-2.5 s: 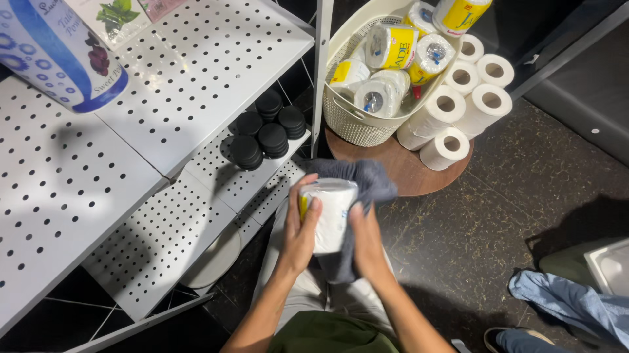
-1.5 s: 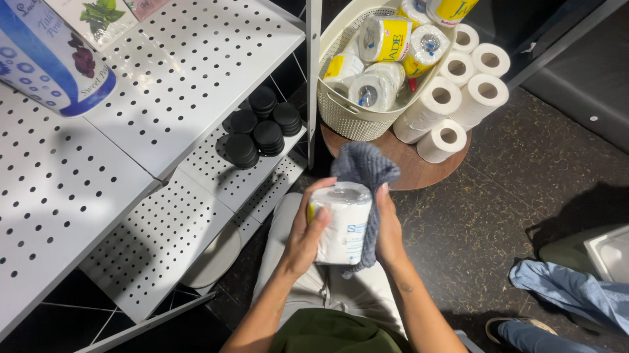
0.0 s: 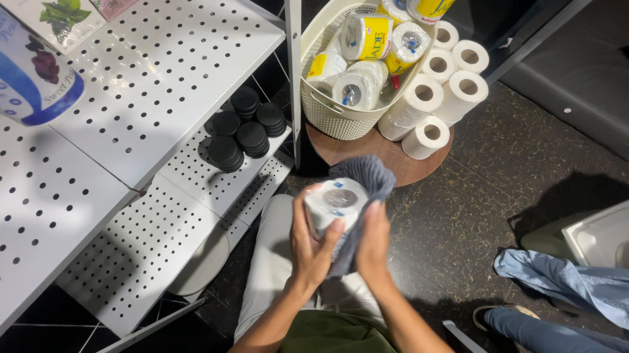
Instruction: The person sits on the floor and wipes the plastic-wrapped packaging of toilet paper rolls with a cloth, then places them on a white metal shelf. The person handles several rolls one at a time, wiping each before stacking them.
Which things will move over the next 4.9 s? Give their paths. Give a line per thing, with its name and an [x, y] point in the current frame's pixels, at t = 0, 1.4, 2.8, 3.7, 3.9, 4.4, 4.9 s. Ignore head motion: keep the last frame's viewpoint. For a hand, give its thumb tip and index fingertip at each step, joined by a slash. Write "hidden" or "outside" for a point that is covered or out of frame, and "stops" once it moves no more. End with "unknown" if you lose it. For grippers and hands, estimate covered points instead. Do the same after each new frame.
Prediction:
wrapped toilet roll with yellow label: [335, 208] [313, 196] [319, 195] [327, 208] [321, 204] [339, 211] [336, 217]
gray ribbed cloth: [366, 194] [341, 212] [356, 205] [354, 215] [351, 218] [365, 197] [367, 195]
left hand: [344, 226]/[319, 195] [312, 206]/[294, 179] [301, 195]/[287, 170] [291, 198]/[313, 171] [291, 198]/[309, 171] [310, 200]/[315, 171] [333, 232]/[322, 181]
right hand: [379, 213]/[370, 191] [323, 243]/[333, 209] [348, 227]/[347, 197] [366, 195]/[361, 193] [361, 214]/[358, 180] [385, 189]/[378, 184] [380, 202]/[361, 179]

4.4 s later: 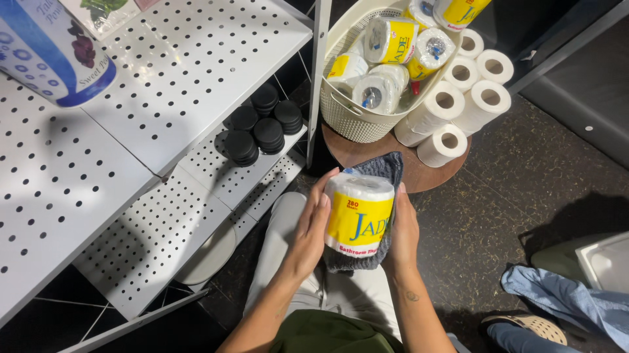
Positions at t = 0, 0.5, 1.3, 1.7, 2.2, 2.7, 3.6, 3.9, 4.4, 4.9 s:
wrapped toilet roll with yellow label: [358, 213] [354, 218] [370, 225] [354, 216] [320, 189] [332, 214] [353, 208] [342, 198] [333, 213] [287, 202]
gray ribbed cloth: [383, 201] [386, 200] [364, 276] [369, 265] [363, 245] [352, 245] [376, 240] [355, 261] [360, 201] [302, 190]
left hand: [331, 199]/[335, 171] [352, 233]/[342, 182] [384, 268]/[342, 211] [367, 259]/[332, 202] [346, 217]/[290, 182] [314, 200]/[321, 180] [380, 234]/[325, 178] [367, 227]/[315, 185] [335, 226]/[321, 193] [294, 211]/[274, 181]
right hand: [405, 195]/[396, 189] [400, 207]/[381, 183] [393, 231]/[369, 215] [386, 218]/[370, 211] [394, 217]/[369, 214] [368, 205]/[364, 169] [388, 193]/[367, 190] [364, 219]/[351, 212] [335, 217]/[331, 185] [284, 219]/[271, 191]

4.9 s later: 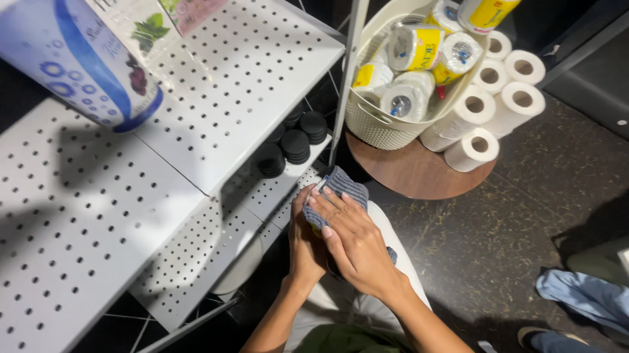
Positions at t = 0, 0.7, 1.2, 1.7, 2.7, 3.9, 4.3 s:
wrapped toilet roll with yellow label: [324, 216] [334, 209] [326, 231] [251, 260] [31, 160] outside outside
gray ribbed cloth: [342, 204] [350, 213] [363, 268] [343, 246] stops
left hand: [332, 224]/[311, 196] [342, 224]/[325, 192] [341, 239]/[325, 213] [270, 258]/[219, 236] [63, 198]/[24, 181] [26, 144]/outside [23, 143]/outside
right hand: [328, 234]/[312, 206] [342, 223]/[334, 192] [362, 334]/[377, 340] [286, 283]/[283, 203] [106, 174]/[102, 136] [79, 149]/[68, 113] [82, 148]/[71, 113]

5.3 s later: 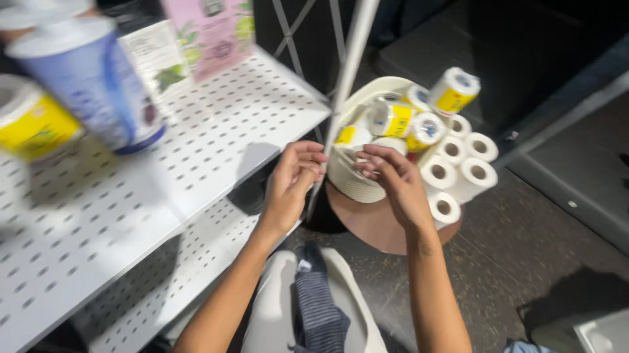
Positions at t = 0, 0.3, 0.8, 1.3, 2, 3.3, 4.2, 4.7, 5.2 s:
gray ribbed cloth: [318, 306] [318, 306] [318, 306] [318, 306] [318, 306] [319, 321] [334, 303] [340, 298] [340, 278]
wrapped toilet roll with yellow label: [391, 119] [391, 119] [393, 120] [415, 125] [309, 298] outside outside outside [337, 348]
left hand: [317, 175]/[319, 153] [374, 151]/[373, 134] [378, 135]/[369, 120] [410, 132]/[403, 107] [290, 308]/[295, 287] [299, 326]/[309, 333] outside/[315, 327] [317, 352]/[307, 322] [330, 333]/[320, 298]
right hand: [376, 163]/[367, 151] [424, 150]/[425, 141] [416, 135]/[417, 124] [417, 132]/[438, 122] [343, 307]/[322, 305] outside [355, 328]/[346, 301] [363, 326]/[353, 308] [368, 299]/[361, 286]

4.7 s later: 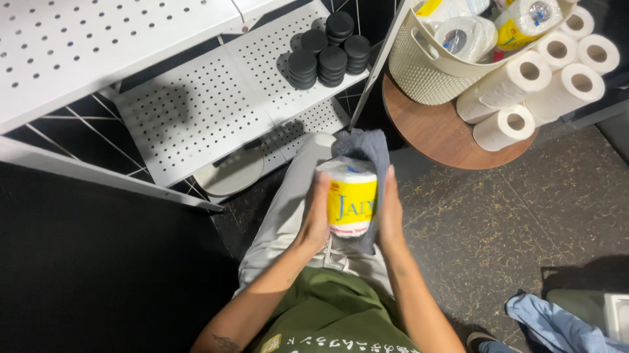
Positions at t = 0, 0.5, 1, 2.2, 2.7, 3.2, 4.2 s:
gray ribbed cloth: [370, 172] [375, 154] [371, 148] [371, 138] [383, 140] [384, 162] [379, 154]
wrapped toilet roll with yellow label: [349, 198] [361, 184] [349, 126] [349, 144] [367, 143] [369, 135] [356, 140]
left hand: [342, 175]/[335, 165] [358, 167]/[355, 144] [366, 143]/[344, 116] [345, 137]/[344, 120] [355, 122]/[364, 114] [337, 104]/[357, 100] [348, 114]/[356, 123]
right hand: [392, 176]/[382, 175] [405, 152]/[398, 154] [373, 147]/[386, 125] [377, 130]/[398, 106] [411, 115]/[401, 115] [404, 133]/[391, 148] [392, 121]/[397, 105]

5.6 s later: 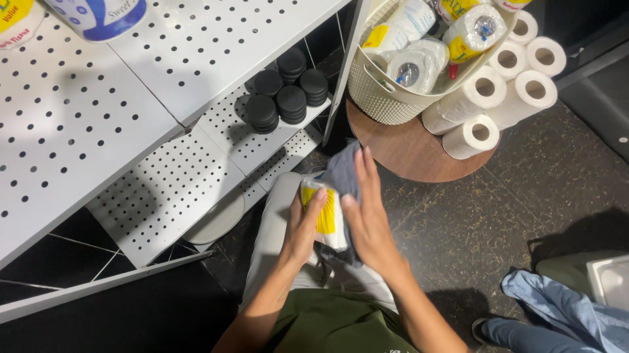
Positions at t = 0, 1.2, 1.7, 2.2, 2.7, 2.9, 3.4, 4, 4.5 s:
gray ribbed cloth: [343, 186] [339, 202] [346, 209] [337, 199] [335, 203] [351, 204] [353, 208] [348, 204] [361, 210]
wrapped toilet roll with yellow label: [324, 213] [318, 207] [320, 204] [313, 205] [314, 197] [327, 203] [329, 198] [324, 200] [339, 205]
left hand: [332, 192]/[311, 187] [308, 192]/[322, 194] [309, 189]/[314, 181] [328, 192]/[310, 170] [319, 189]/[306, 165] [323, 192]/[314, 166] [323, 189]/[313, 167] [303, 187]/[311, 170] [313, 190]/[319, 172]
right hand: [349, 201]/[358, 155] [339, 227]/[348, 183] [355, 213]/[362, 174] [336, 211]/[351, 172] [332, 213]/[351, 174] [361, 181]/[358, 154] [362, 181]/[362, 157] [361, 193]/[360, 162] [377, 184]/[364, 179]

